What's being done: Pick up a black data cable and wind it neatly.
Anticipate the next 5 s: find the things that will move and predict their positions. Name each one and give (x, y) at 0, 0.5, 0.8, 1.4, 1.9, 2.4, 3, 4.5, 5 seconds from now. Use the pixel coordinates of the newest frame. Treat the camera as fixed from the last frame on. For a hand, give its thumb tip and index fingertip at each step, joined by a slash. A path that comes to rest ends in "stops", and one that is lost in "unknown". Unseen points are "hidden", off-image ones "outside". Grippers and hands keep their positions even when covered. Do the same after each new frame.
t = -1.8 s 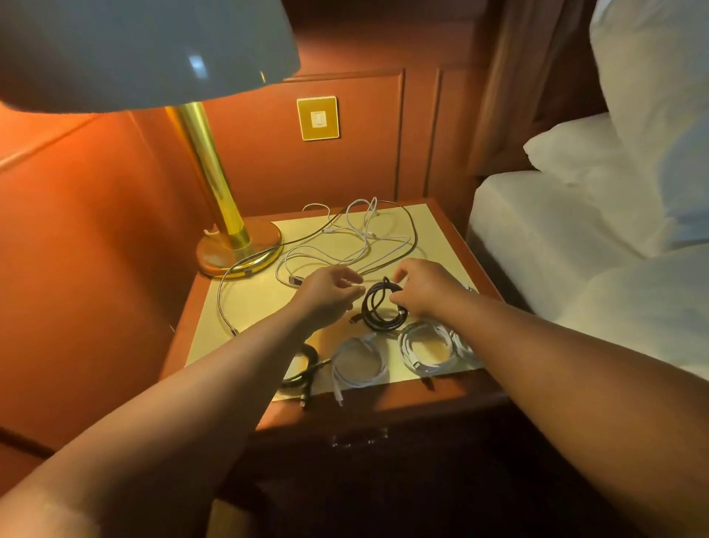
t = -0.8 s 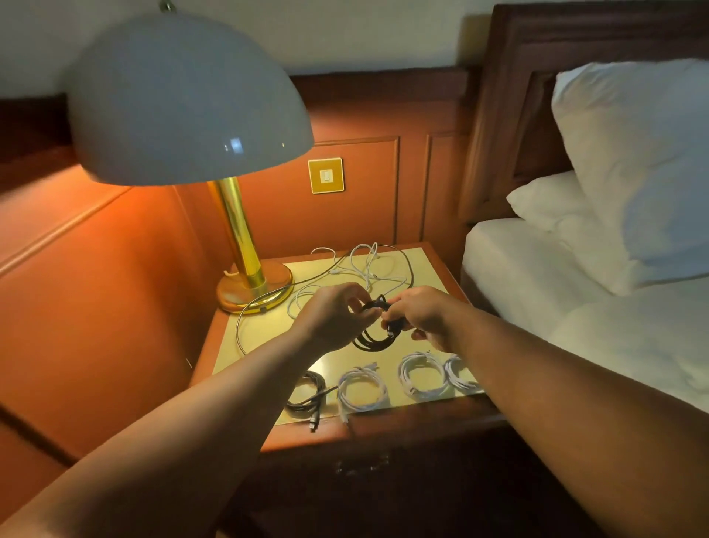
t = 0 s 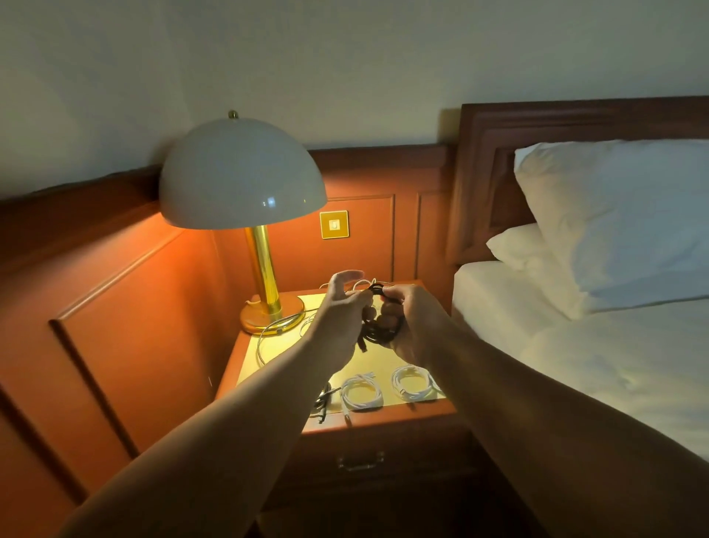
black data cable: (380, 316) (375, 317) (383, 310) (378, 320) (374, 316) (381, 309) (380, 305) (382, 312) (369, 328)
left hand: (370, 299)/(365, 274) (369, 305)/(369, 291) (361, 315)/(367, 314) (371, 315)/(372, 314) (360, 309)/(373, 300) (375, 311)/(384, 288) (390, 307)/(378, 279) (381, 307)/(373, 303) (362, 320)/(357, 308)
right hand: (383, 294)/(375, 298) (387, 297)/(374, 303) (397, 297)/(384, 300) (393, 308)/(383, 314) (384, 306)/(377, 314) (394, 296)/(386, 299) (392, 290)/(389, 294) (394, 293)/(396, 293) (379, 320)/(378, 317)

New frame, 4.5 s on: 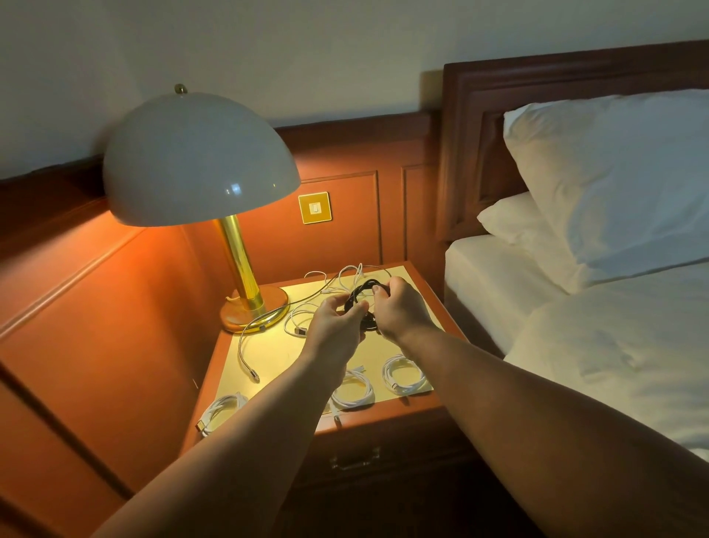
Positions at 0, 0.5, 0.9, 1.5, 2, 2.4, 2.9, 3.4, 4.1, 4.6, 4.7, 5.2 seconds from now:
black data cable: (366, 305) (353, 323) (360, 342) (376, 350) stops
dark grey braided data cable: (316, 289) (316, 289) (316, 289) (316, 289) (316, 289) (316, 289) (316, 289) (281, 259) (333, 292) (394, 286) (391, 292) (403, 291)
white data cable: (332, 285) (332, 285) (332, 285) (332, 285) (332, 285) (328, 282) (346, 314) stops
left hand: (363, 300)/(355, 296) (344, 314)/(339, 302) (349, 332)/(352, 339) (371, 328)/(360, 338) (337, 313)/(332, 314) (337, 320)/(336, 321) (247, 345)/(227, 342) (257, 262)/(262, 265) (313, 251)/(318, 256) (370, 276)/(379, 288) (368, 283)/(376, 297) (343, 317)/(353, 313)
right hand: (377, 283)/(380, 283) (363, 314)/(361, 310) (367, 332)/(370, 334) (386, 322)/(385, 325) (360, 319)/(361, 293) (351, 312)/(353, 305) (359, 322)/(355, 313) (332, 293)/(328, 305) (327, 292)/(352, 318) (400, 254)/(391, 287) (396, 272)/(385, 290) (406, 253)/(401, 275)

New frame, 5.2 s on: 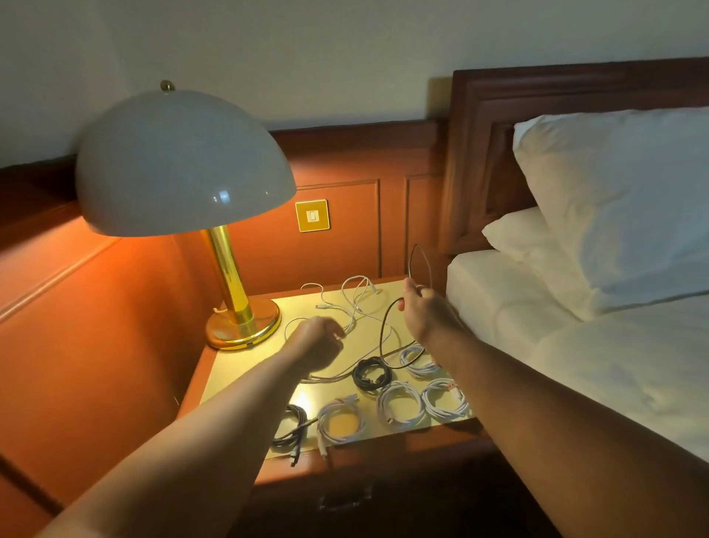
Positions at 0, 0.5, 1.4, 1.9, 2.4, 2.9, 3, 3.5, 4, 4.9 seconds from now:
dark grey braided data cable: (403, 311) (404, 321) (395, 260) (384, 253) (355, 283) (315, 325) (327, 312) (339, 333) (338, 460) (332, 488)
left hand: (337, 340)/(348, 335) (377, 347)/(391, 348) (333, 250)/(332, 256) (316, 195)/(329, 194) unknown
right hand: (409, 275)/(402, 298) (408, 272)/(410, 300) (430, 241)/(425, 276) unknown

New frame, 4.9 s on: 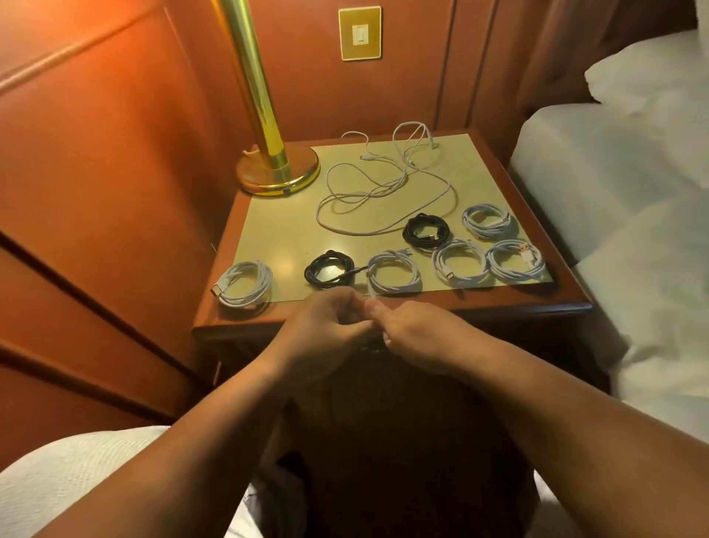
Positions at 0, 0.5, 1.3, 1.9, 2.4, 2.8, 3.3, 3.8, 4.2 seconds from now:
dark grey braided data cable: (377, 333) (409, 299) (398, 335) (380, 329) (403, 296) (391, 335) (385, 349) (369, 351) (381, 344)
left hand: (382, 321)/(379, 314) (389, 326)/(396, 331) (395, 332)/(381, 339) (388, 307)/(404, 311) (390, 355)/(403, 354) (382, 328)/(379, 318) (383, 314)/(401, 316) (376, 305)/(401, 310) (386, 325)/(408, 333)
right hand: (368, 295)/(380, 344) (417, 288)/(403, 306) (373, 289)/(384, 352) (396, 279)/(361, 276) (365, 319)/(373, 303) (365, 303)/(369, 346) (370, 304)/(399, 341) (387, 283)/(394, 321) (393, 279)/(403, 316)

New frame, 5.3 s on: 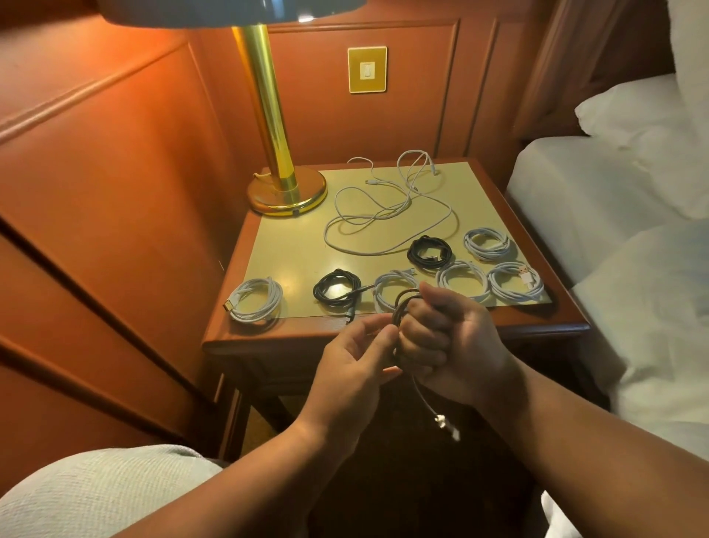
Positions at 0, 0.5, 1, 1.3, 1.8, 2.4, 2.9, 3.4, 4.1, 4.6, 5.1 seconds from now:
dark grey braided data cable: (404, 327) (394, 329) (394, 319) (397, 325) (392, 327) (407, 319) (388, 317) (387, 316) (386, 338) (384, 345) (394, 330)
left hand: (394, 324)/(405, 322) (382, 324)/(395, 320) (367, 313)/(380, 302) (383, 315)/(394, 311) (397, 340)/(388, 300) (357, 310)/(372, 305) (377, 312)/(394, 321) (377, 317)/(375, 302) (376, 350)/(394, 313) (361, 359)/(391, 312) (363, 340)/(373, 300)
right hand: (414, 285)/(445, 325) (390, 291)/(395, 331) (400, 295)/(408, 342) (395, 294)/(379, 330) (398, 293)/(385, 326) (415, 285)/(420, 325) (417, 292)/(410, 328) (401, 296)/(384, 325) (394, 311)/(385, 317) (390, 330)/(388, 333) (411, 308)/(407, 305)

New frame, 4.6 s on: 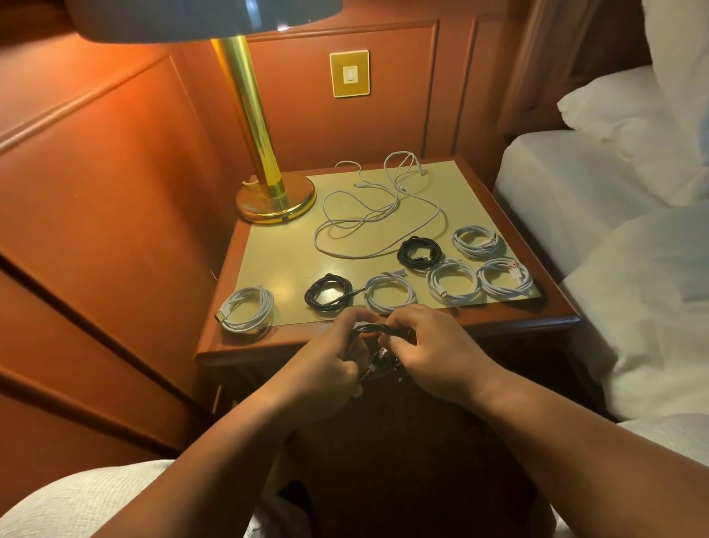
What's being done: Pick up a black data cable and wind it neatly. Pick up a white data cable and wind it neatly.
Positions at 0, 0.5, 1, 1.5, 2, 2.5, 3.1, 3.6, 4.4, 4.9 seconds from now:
dark grey braided data cable: (376, 348) (385, 333) (381, 317) (357, 337) (367, 322) (378, 356) (381, 346) (351, 292) (281, 244) (260, 270)
left hand: (354, 363)/(381, 314) (354, 344)/(363, 304) (353, 324)/(354, 320) (347, 343)/(339, 329) (352, 327)/(334, 309) (394, 383)/(389, 313) (399, 368)/(379, 302) (352, 269)/(358, 256) (273, 235)/(271, 225) (252, 261)/(249, 255)
right hand: (381, 332)/(380, 336) (401, 310)/(396, 307) (394, 321)/(381, 323) (363, 346)/(355, 346) (384, 326)/(381, 321) (406, 346)/(383, 348) (391, 342)/(389, 348) (363, 277)/(353, 291) (289, 225)/(283, 222) (283, 247)/(276, 238)

